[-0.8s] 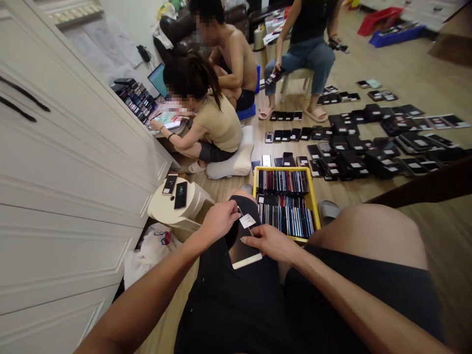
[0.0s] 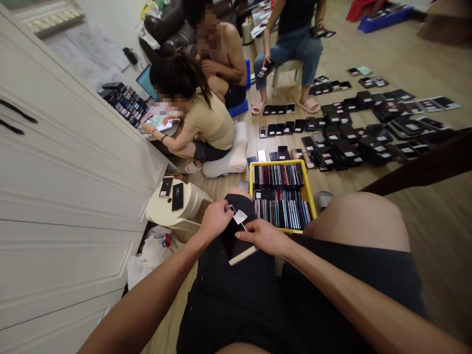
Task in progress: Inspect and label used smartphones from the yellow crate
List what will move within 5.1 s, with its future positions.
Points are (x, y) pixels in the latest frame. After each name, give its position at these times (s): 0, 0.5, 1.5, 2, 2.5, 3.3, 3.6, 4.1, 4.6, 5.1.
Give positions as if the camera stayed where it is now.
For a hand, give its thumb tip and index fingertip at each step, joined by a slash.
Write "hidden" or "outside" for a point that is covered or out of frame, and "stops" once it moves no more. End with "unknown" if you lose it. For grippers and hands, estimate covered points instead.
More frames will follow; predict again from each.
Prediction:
right hand: (236, 234)/(253, 240) (238, 236)/(254, 243) (236, 237)/(253, 244) (235, 239)/(249, 247) (230, 241)/(245, 252) stops

